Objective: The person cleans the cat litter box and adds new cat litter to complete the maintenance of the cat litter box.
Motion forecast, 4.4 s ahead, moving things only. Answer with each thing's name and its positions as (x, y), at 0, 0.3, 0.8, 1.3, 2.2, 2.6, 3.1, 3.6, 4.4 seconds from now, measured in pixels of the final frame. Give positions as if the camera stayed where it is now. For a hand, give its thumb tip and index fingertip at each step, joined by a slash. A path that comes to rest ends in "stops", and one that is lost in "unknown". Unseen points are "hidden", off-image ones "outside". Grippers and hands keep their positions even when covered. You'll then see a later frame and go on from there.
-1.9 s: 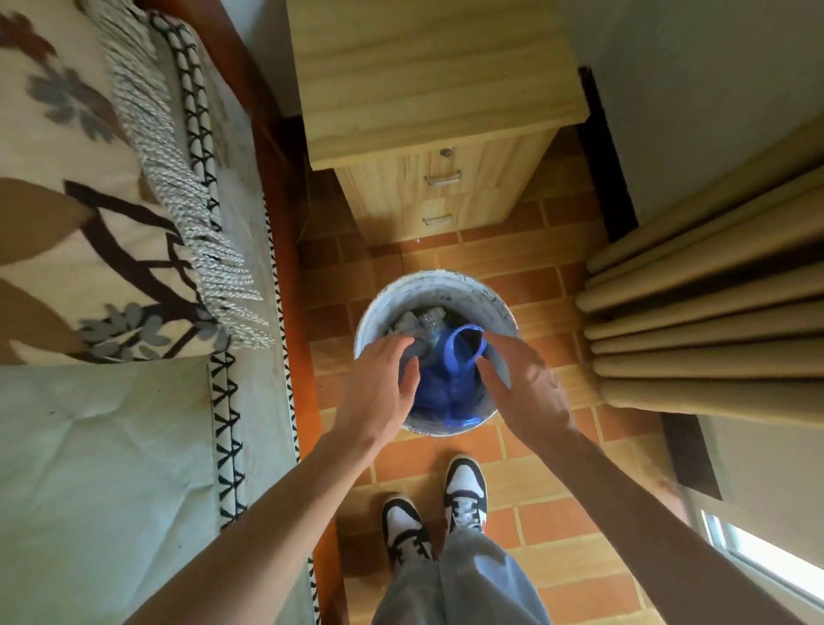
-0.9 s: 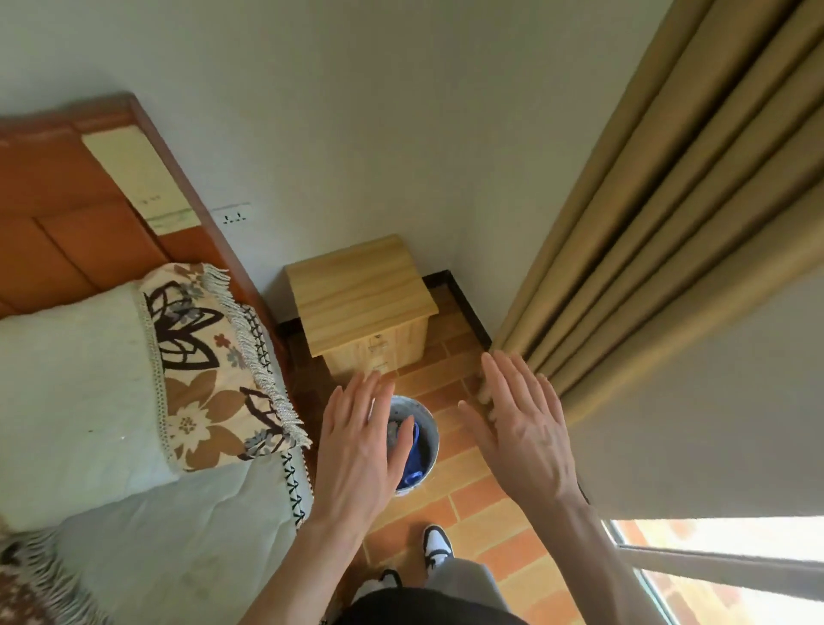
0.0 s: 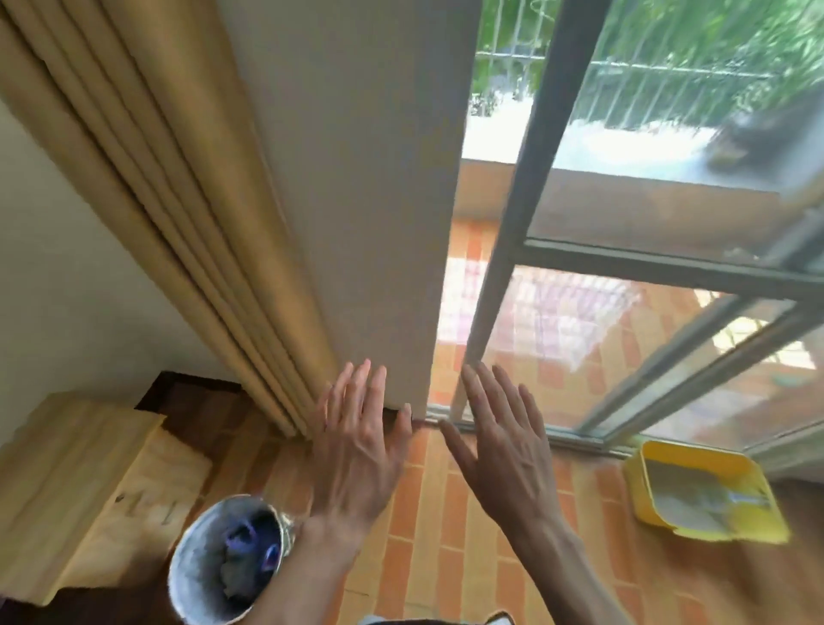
left hand: (403, 405)/(379, 373) (572, 408)/(545, 368) (785, 464)/(774, 424) outside outside outside outside unknown
right hand: (446, 421)/(469, 371) (610, 430)/(638, 389) outside outside outside outside outside unknown

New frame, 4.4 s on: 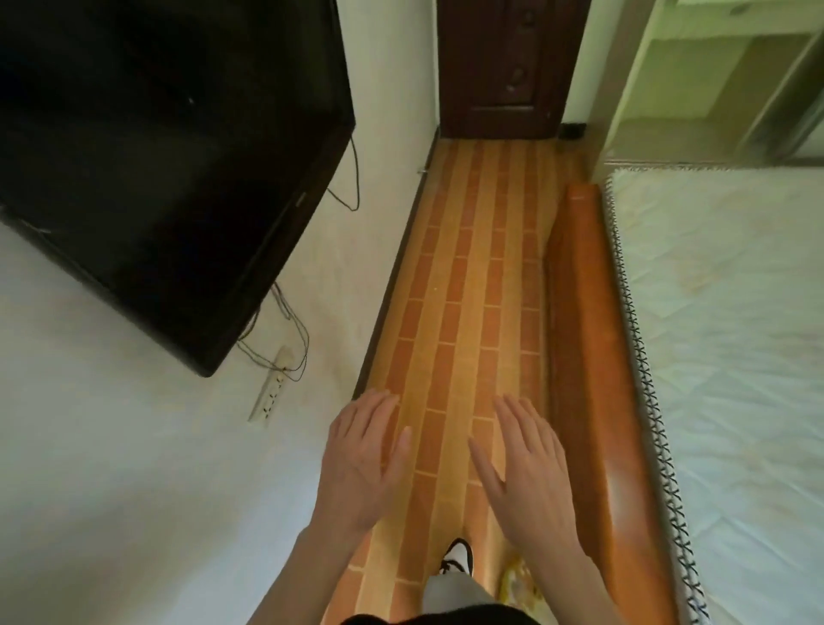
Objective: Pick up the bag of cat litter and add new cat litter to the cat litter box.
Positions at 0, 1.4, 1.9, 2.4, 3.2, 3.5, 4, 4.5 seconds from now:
white and yellow cat litter bag: (521, 590) (521, 590) (521, 590) (521, 590) outside outside outside outside
left hand: (403, 427)/(394, 398) (641, 485)/(660, 489) (596, 577)/(613, 582) (570, 606)/(589, 616) (542, 586)/(541, 590) outside outside outside
right hand: (473, 440)/(496, 400) (666, 587)/outside (577, 604)/outside (572, 624)/outside outside outside outside outside

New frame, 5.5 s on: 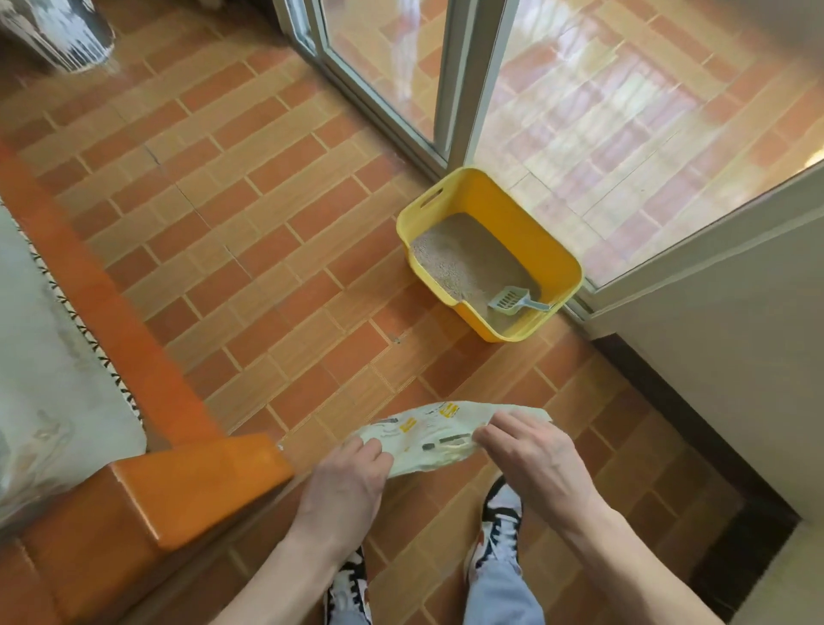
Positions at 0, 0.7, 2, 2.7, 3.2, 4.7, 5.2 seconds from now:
white and yellow cat litter bag: (435, 433) (452, 400) (430, 401) (409, 377) (490, 352) (431, 314) (429, 292)
left hand: (360, 493)/(373, 493) (409, 448)/(406, 447) (393, 462)/(408, 460) (379, 469)/(353, 427) (402, 448)/(382, 403) (345, 419)/(342, 405) (351, 375)/(330, 369)
right hand: (490, 439)/(487, 440) (467, 421)/(480, 427) (428, 434)/(427, 461) (375, 410)/(394, 459) unknown

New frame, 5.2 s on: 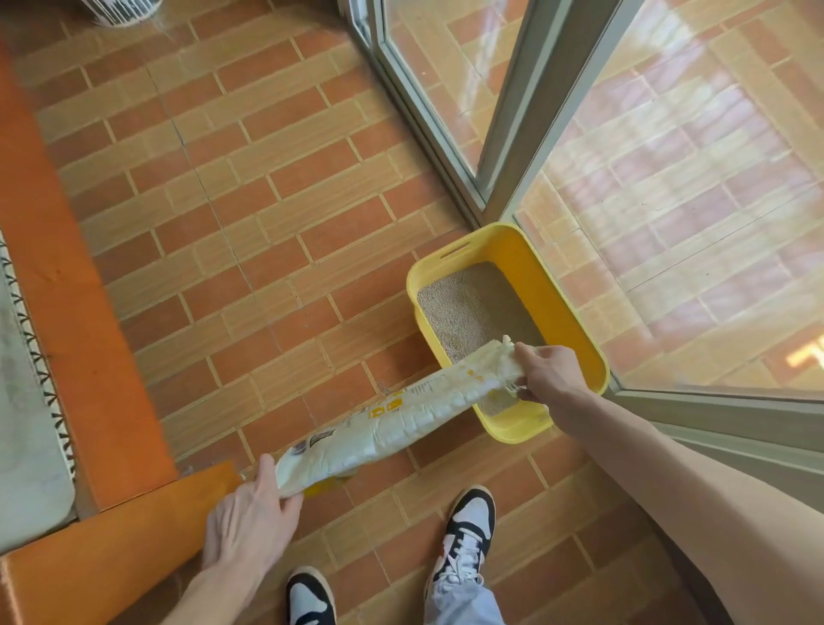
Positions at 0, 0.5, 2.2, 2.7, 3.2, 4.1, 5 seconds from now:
white and yellow cat litter bag: (402, 420) (404, 400) hidden hidden (401, 296) (420, 300) (444, 324)
left hand: (296, 486)/(271, 481) (286, 472)/(263, 444) unknown
right hand: (522, 346)/(510, 363) (537, 367)/(534, 375) unknown

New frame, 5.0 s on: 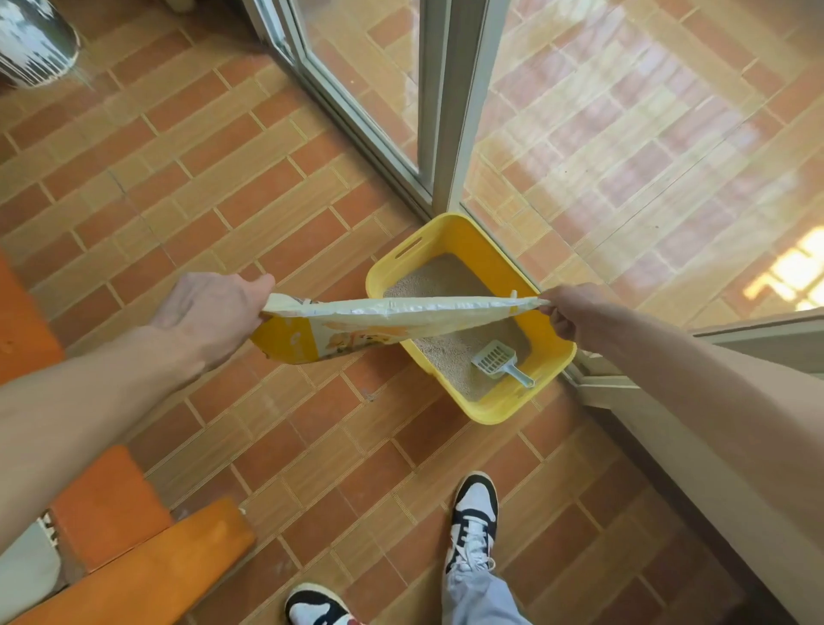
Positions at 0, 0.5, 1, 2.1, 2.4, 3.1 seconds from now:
white and yellow cat litter bag: (393, 321) (371, 302) (351, 284) (383, 336) (376, 353) (355, 337)

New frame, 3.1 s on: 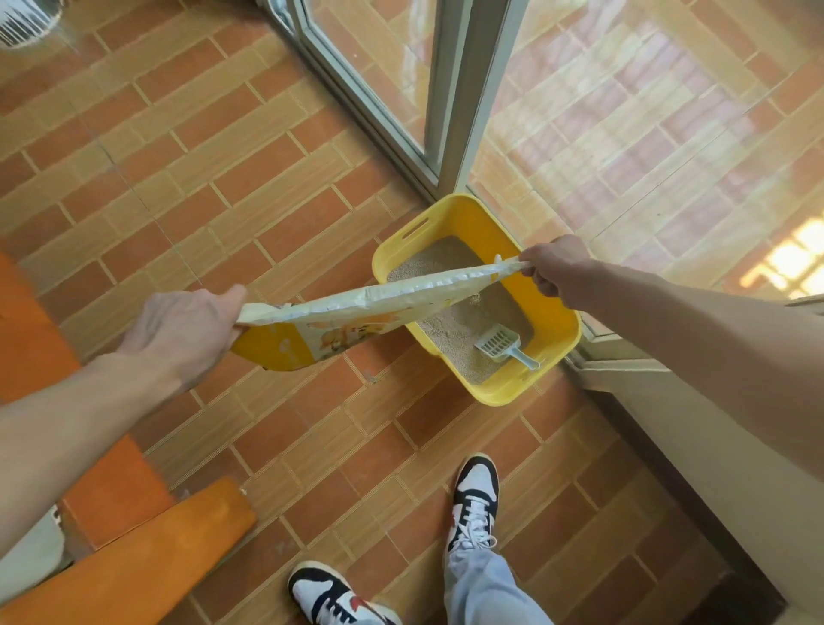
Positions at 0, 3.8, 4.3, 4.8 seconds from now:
white and yellow cat litter bag: (373, 312) (436, 340) (402, 356) (368, 339)
right hand: (526, 265)/(522, 275) (592, 316)/(592, 329) (567, 338)/(563, 351) (516, 272)/(515, 283)

